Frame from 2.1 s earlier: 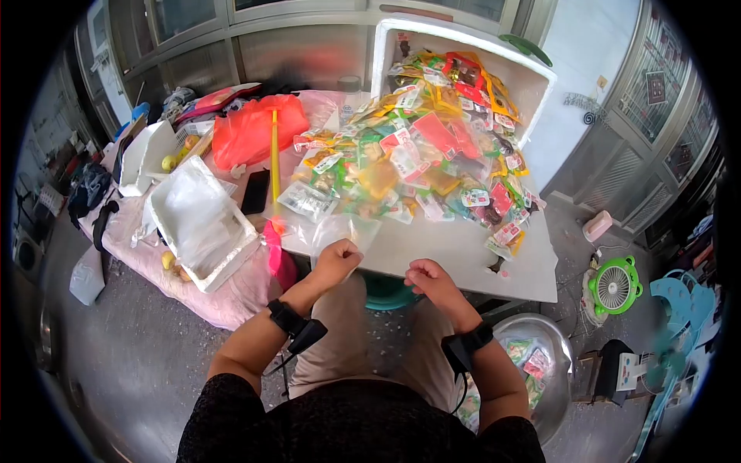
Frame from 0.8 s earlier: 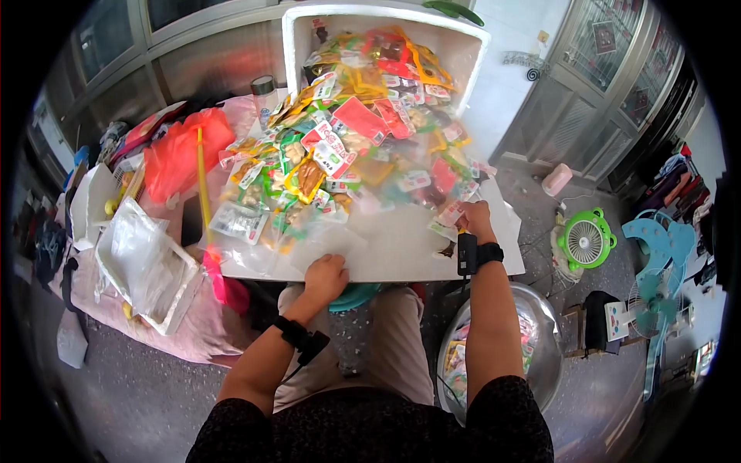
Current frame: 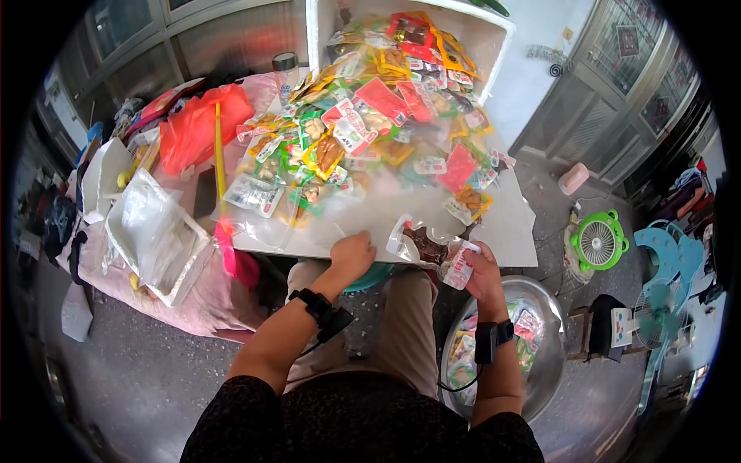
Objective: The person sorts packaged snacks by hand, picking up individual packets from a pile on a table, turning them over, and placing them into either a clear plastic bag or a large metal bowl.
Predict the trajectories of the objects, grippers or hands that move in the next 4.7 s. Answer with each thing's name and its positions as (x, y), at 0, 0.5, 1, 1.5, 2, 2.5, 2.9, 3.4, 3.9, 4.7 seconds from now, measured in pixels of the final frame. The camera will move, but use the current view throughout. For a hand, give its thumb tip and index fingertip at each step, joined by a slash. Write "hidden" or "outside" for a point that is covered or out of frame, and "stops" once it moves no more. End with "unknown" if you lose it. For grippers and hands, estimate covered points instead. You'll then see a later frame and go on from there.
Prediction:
clear plastic bag: (351, 220) (368, 223) (368, 221) (372, 220) (374, 221) (367, 220) (370, 225) (365, 232) (356, 228) (351, 222)
clear packet of dark meat with red and white label: (431, 249) (410, 250) (383, 229) (376, 220) (376, 221) (369, 218) (369, 221) hidden hidden hidden
clear packet of dark meat with red and white label: (465, 231) (465, 231) (465, 231) (469, 231) (478, 220) (437, 264) (417, 265) (368, 240) (351, 234) (344, 226)
left hand: (373, 249)/(364, 244) (385, 254)/(386, 245) (390, 259)/(394, 248) (388, 255)/(389, 248) (389, 256)/(389, 251) (395, 249)/(394, 245) (405, 257)/(405, 252) (400, 258)/(405, 250) (394, 260)/(393, 258) (381, 271)/(381, 262)
right hand: (468, 251)/(464, 246) (431, 245)/(426, 238) (407, 246)/(403, 244) (465, 247)/(469, 236) (511, 228)/(505, 223) (473, 278)/(470, 273) (439, 277)/(436, 274) (402, 263)/(401, 265) (397, 256)/(399, 259) (388, 182)/(390, 166)

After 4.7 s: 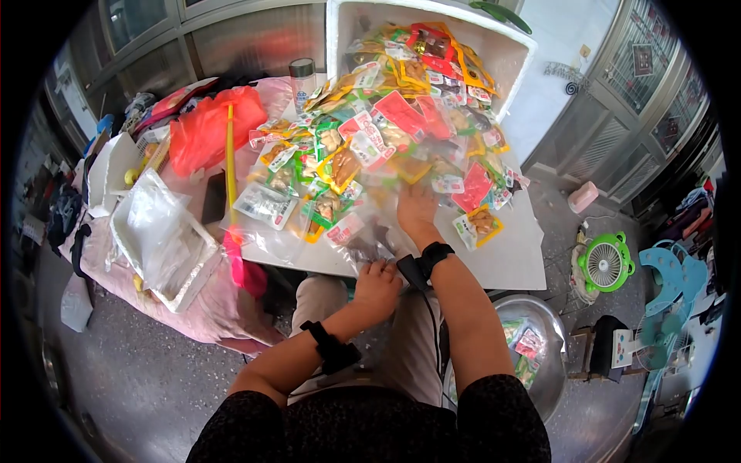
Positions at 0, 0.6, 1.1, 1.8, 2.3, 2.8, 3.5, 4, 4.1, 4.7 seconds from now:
clear plastic bag: (365, 241) (372, 246) (371, 249) (373, 250) (375, 254) (383, 252) (417, 233) (429, 252) (431, 257) (442, 257)
clear packet of dark meat with red and white label: hidden (461, 238) (441, 290) (409, 275) (387, 260) (393, 252) hidden hidden hidden hidden
left hand: (393, 292)/(394, 283) (393, 287)/(393, 281) (397, 282)/(395, 276) (403, 289)/(402, 285) (406, 290)/(408, 284) (407, 300)/(412, 289) (393, 241)/(404, 234) (405, 241)/(422, 209) (403, 243)/(420, 210) (419, 242)/(432, 214)
right hand: (404, 200)/(407, 183) (494, 253)/(489, 245) (475, 306)/(466, 295) (424, 295)/(418, 293) (406, 285)/(401, 283) (412, 282)/(409, 277) (453, 239)/(454, 235) (482, 252)/(483, 251) (484, 253)/(486, 253) (496, 262)/(498, 261)

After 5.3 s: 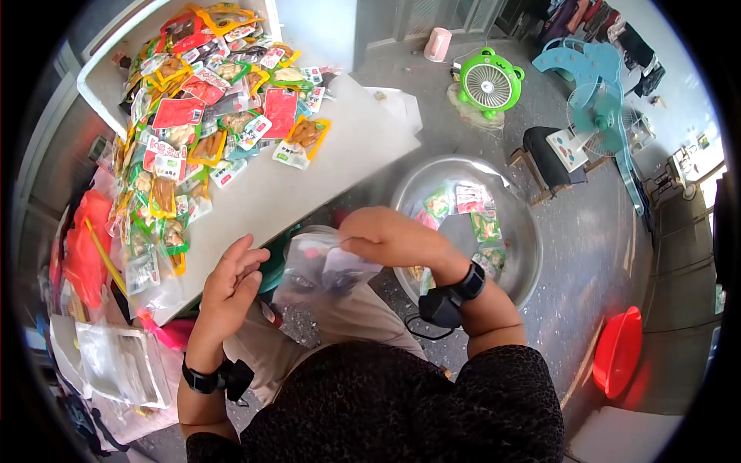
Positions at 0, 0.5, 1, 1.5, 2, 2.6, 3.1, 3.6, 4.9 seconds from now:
clear plastic bag: (324, 269) (450, 241) (432, 240) stops
clear plastic bag: hidden hidden hidden hidden (107, 370) (101, 367) (151, 300) (194, 278) (213, 236)
yellow snack packet with white label: (302, 141) (302, 141) (302, 141) (302, 141) (302, 141) (302, 141) (302, 141) (302, 141) (263, 210)
left hand: (256, 276)/(249, 237) (241, 307)/(239, 293) (232, 311)/(230, 296) (180, 330)/(175, 321) (121, 373)/(110, 372) (113, 367)/(117, 374) (188, 308)/(185, 318) (194, 285)/(191, 282) (239, 243)/(234, 237)
right hand: (348, 246)/(350, 240) (451, 241)/(455, 241) (453, 259)/(453, 258) (355, 226)/(354, 220) (295, 271)/(289, 263) (294, 271)/(289, 265) (233, 291)/(231, 282) (218, 262)/(219, 266) (287, 194)/(276, 189)

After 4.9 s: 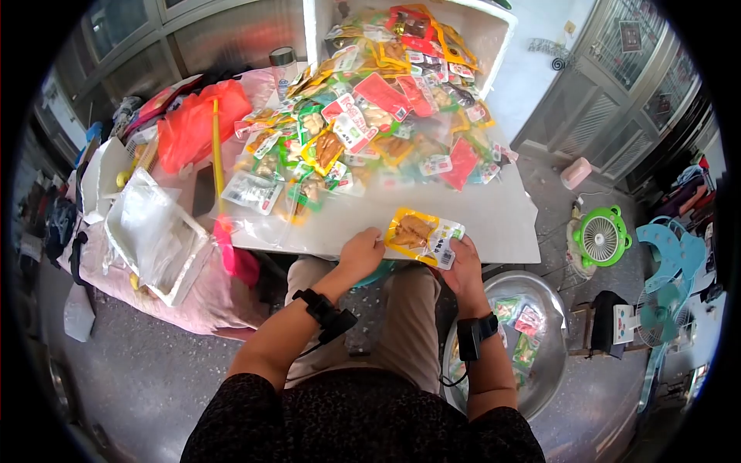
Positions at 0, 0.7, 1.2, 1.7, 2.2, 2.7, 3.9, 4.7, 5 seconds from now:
clear plastic bag: (361, 222) (375, 224) (382, 218) (382, 214) (385, 215) (387, 217) (388, 216) (387, 221) (382, 221)
yellow snack packet with white label: (424, 237) (394, 236) (388, 220) (388, 216) (389, 216) (391, 219) (390, 216) stops
yellow snack packet with white label: (292, 208) (292, 208) (292, 208) (292, 208) (291, 201) (338, 185) (458, 252) (397, 238) (379, 228)
left hand: (378, 243)/(376, 236) (391, 245)/(392, 239) (402, 250)/(406, 241) (328, 227)/(325, 217) (303, 211)/(302, 201) (295, 171)/(300, 161) (400, 251)/(392, 244) (405, 252)/(401, 248) (403, 254)/(397, 251)
right hand: (452, 240)/(444, 229) (416, 238)/(411, 237) (413, 235)/(411, 237) (425, 235)/(426, 231) (423, 236)/(423, 231) (425, 231)/(423, 227) (467, 262)/(465, 252) (427, 246)/(423, 242) (411, 239)/(409, 240)

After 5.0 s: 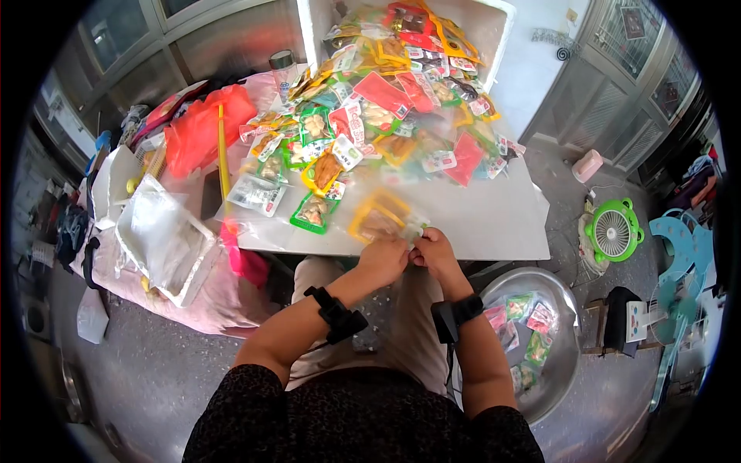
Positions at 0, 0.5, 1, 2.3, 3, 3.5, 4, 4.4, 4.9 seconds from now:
clear plastic bag: (383, 220) (385, 224) (386, 224) (377, 218) (382, 224) (380, 227) (381, 229) (403, 208) (419, 208)
yellow snack packet with white label: (380, 227) (379, 231) (379, 230) (366, 225) (362, 229) (358, 233) (358, 232) hidden hidden
yellow snack packet with white label: (329, 167) (330, 162) (338, 150) (446, 260) (402, 237) (392, 228) (393, 227) hidden hidden
left hand: (405, 253)/(399, 249) (332, 185)/(328, 169) (318, 158)/(317, 157) (401, 246)/(399, 244) (406, 256)/(402, 255) (402, 260)/(402, 253) (386, 266)/(393, 257) (371, 206)/(378, 196) (392, 186)/(397, 182)
right hand: (414, 237)/(412, 238) (417, 241)/(414, 239) (440, 239)/(441, 233) (463, 261)/(458, 252) (427, 242)/(422, 236) (411, 236)/(408, 239) (429, 234)/(423, 221) (445, 211)/(441, 206) (476, 201)/(472, 190)

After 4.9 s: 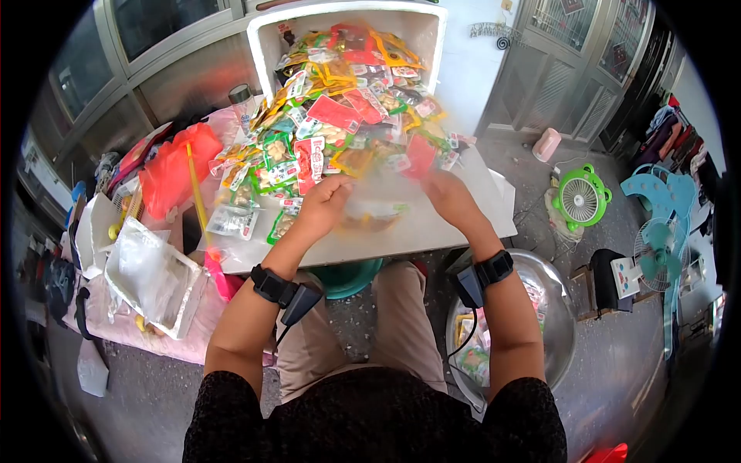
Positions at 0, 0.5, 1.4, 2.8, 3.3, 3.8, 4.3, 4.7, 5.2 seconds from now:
clear plastic bag: (376, 205) (434, 281) (512, 357) hidden hidden hidden hidden hidden hidden
left hand: (348, 188)/(352, 185) (413, 244)/(419, 240) (335, 315)/(337, 315) (371, 313)/(370, 312) (360, 301)/(350, 285) (364, 304)/(357, 293) (363, 295)/(363, 298) (367, 307)/(367, 300) (316, 283)/(314, 277)
right hand: (424, 188)/(420, 180) (467, 263)/(465, 257) (530, 339)/(529, 340) (481, 324)/(483, 321) (475, 316)/(476, 314) (489, 282)/(486, 283) (481, 276)/(472, 274) (478, 273)/(469, 273) (445, 276)/(448, 265)

